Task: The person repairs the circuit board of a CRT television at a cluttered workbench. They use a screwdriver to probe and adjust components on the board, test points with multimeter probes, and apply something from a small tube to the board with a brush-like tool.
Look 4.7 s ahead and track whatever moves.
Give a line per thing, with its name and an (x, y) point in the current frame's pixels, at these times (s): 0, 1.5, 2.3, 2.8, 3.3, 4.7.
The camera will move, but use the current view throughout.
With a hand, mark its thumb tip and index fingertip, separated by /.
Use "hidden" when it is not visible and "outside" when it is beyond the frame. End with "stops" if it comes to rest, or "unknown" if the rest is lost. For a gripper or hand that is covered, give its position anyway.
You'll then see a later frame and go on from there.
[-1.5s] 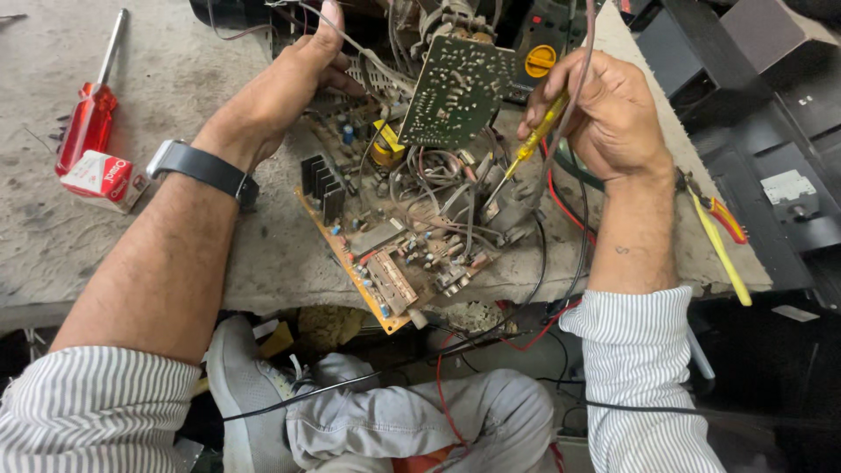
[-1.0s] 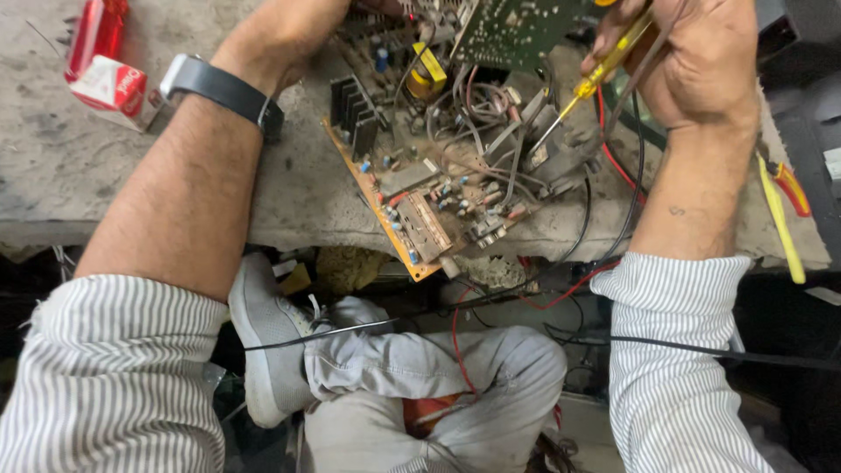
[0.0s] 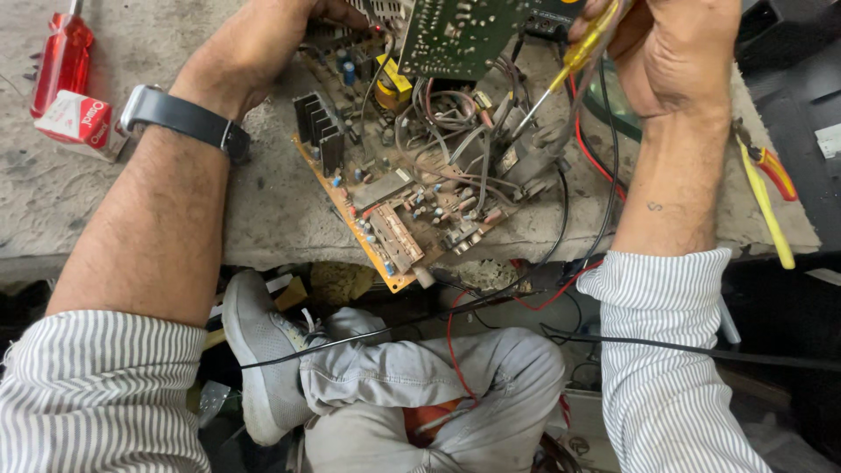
yellow tester screwdriver: (569, 68) (583, 44) (587, 56) (621, 20) (647, 13) (628, 31)
left hand: outside/(364, 28) outside outside outside outside (351, 20)/(327, 34)
right hand: outside/(625, 5) (590, 11)/outside (598, 27)/(641, 5) outside outside outside

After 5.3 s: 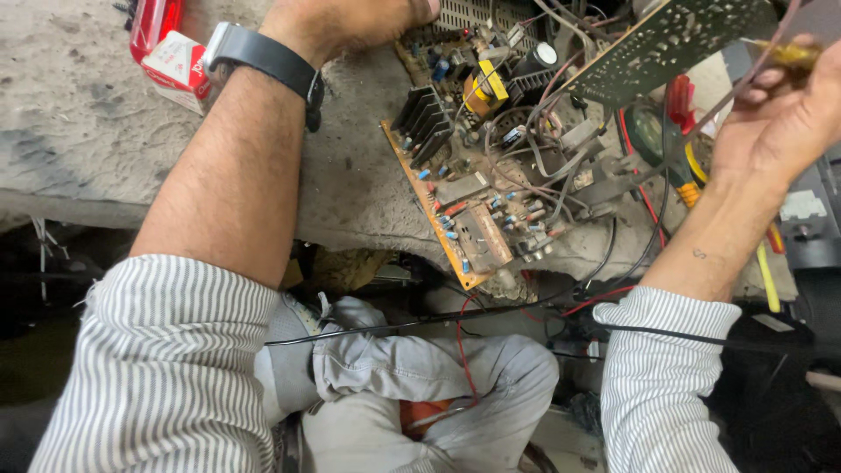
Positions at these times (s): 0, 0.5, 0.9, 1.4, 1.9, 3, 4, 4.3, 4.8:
yellow tester screwdriver: (786, 54) (717, 118) (706, 126) (706, 131) (649, 141) (633, 138) (653, 129) (647, 134) (648, 134)
right hand: (837, 56)/(800, 59) (750, 123)/(758, 123) (756, 129)/(755, 132) (754, 131)/(747, 130) (732, 126)/(707, 97) (721, 101)/(684, 77) (729, 110)/(714, 86) (733, 108)/(713, 90) (734, 107)/(714, 93)

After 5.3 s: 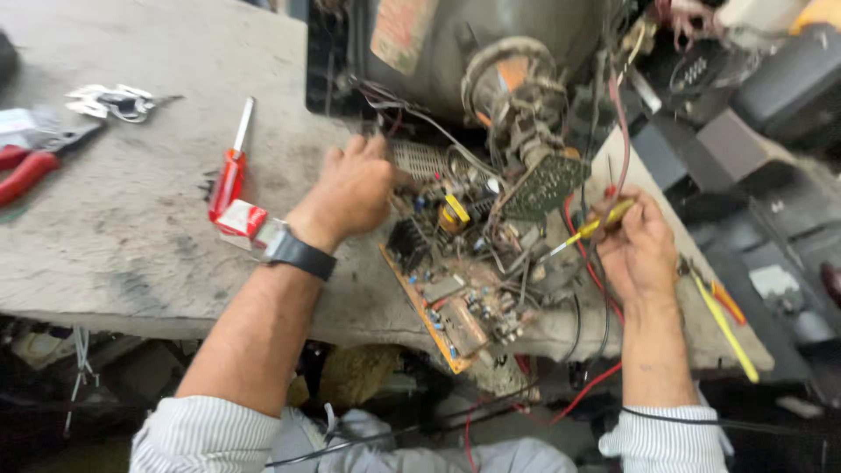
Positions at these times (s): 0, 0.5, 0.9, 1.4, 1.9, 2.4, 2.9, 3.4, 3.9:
left hand: (375, 194)/(415, 191) (383, 194)/(419, 188) (368, 206)/(414, 194) (375, 200)/(412, 194) (395, 194)/(424, 192) (482, 287)/(443, 248) (480, 290)/(443, 252) (482, 284)/(449, 256) (478, 278)/(438, 255)
right hand: (637, 207)/(624, 194) (637, 203)/(620, 192) (634, 211)/(618, 197) (642, 214)/(630, 203) (646, 217)/(635, 211) (644, 218)/(628, 213) stops

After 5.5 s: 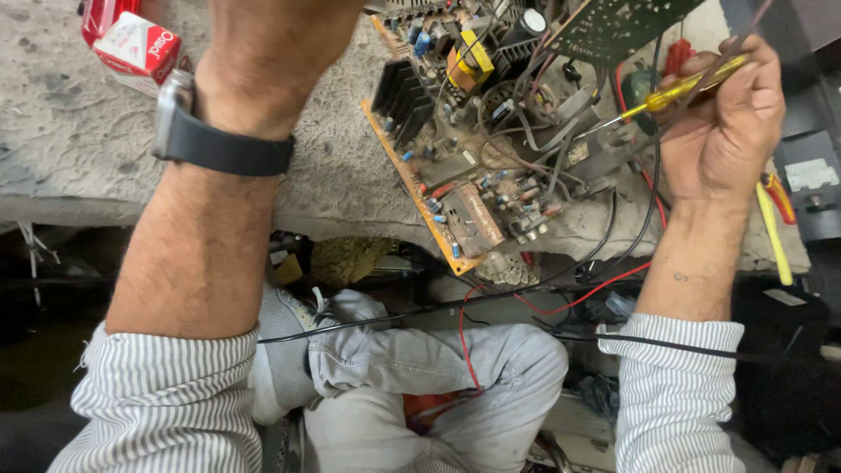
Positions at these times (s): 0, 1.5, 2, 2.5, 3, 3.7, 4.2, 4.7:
yellow tester screwdriver: (656, 101) (645, 106) (639, 108) (640, 107) (640, 104) (642, 105) (699, 110) (629, 251)
right hand: (749, 77)/(729, 71) (739, 93)/(712, 94) (737, 94)/(704, 98) (742, 88)/(705, 96) (741, 74)/(710, 55) (745, 80)/(709, 79) (785, 112)/(761, 114) (645, 272)/(673, 259)

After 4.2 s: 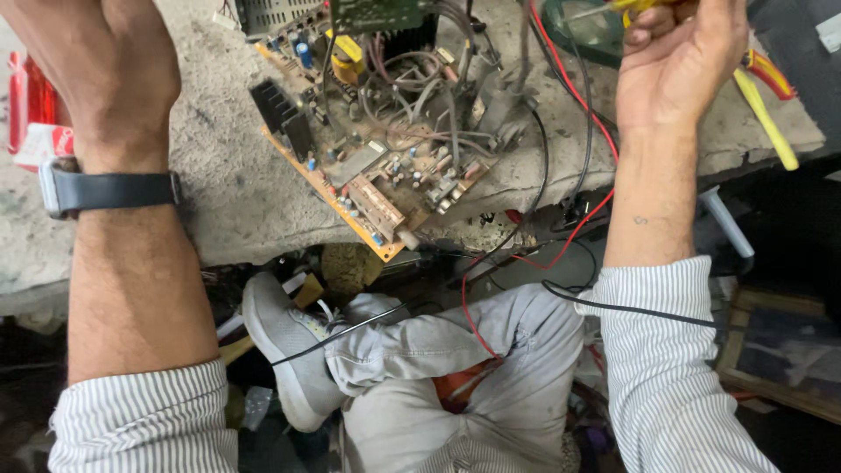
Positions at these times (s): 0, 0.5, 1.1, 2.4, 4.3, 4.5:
yellow tester screwdriver: (628, 4) (557, 180) (523, 168) (521, 155) (555, 167) (616, 164)
right hand: outside (578, 197)/(605, 175) (526, 183)/(560, 169) (537, 161)/(569, 149) (581, 160)/(611, 150) (644, 160)/(676, 150)

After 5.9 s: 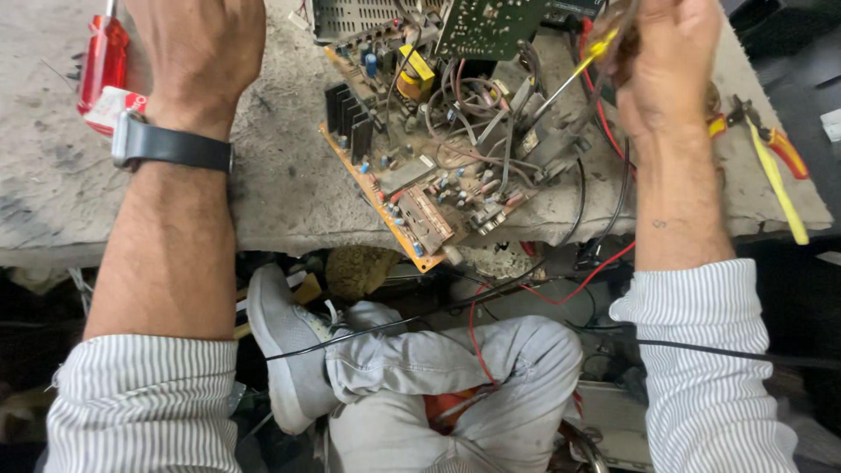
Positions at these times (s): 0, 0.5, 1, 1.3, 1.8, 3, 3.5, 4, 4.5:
yellow tester screwdriver: (594, 54) (561, 77) (567, 75) (568, 72) (567, 75) (572, 79) (575, 75) (571, 79) (584, 68)
right hand: outside/(639, 12) outside outside outside outside/(597, 1) (649, 0)/(606, 7) outside/(611, 6) (646, 0)/(603, 2) outside/(617, 2)

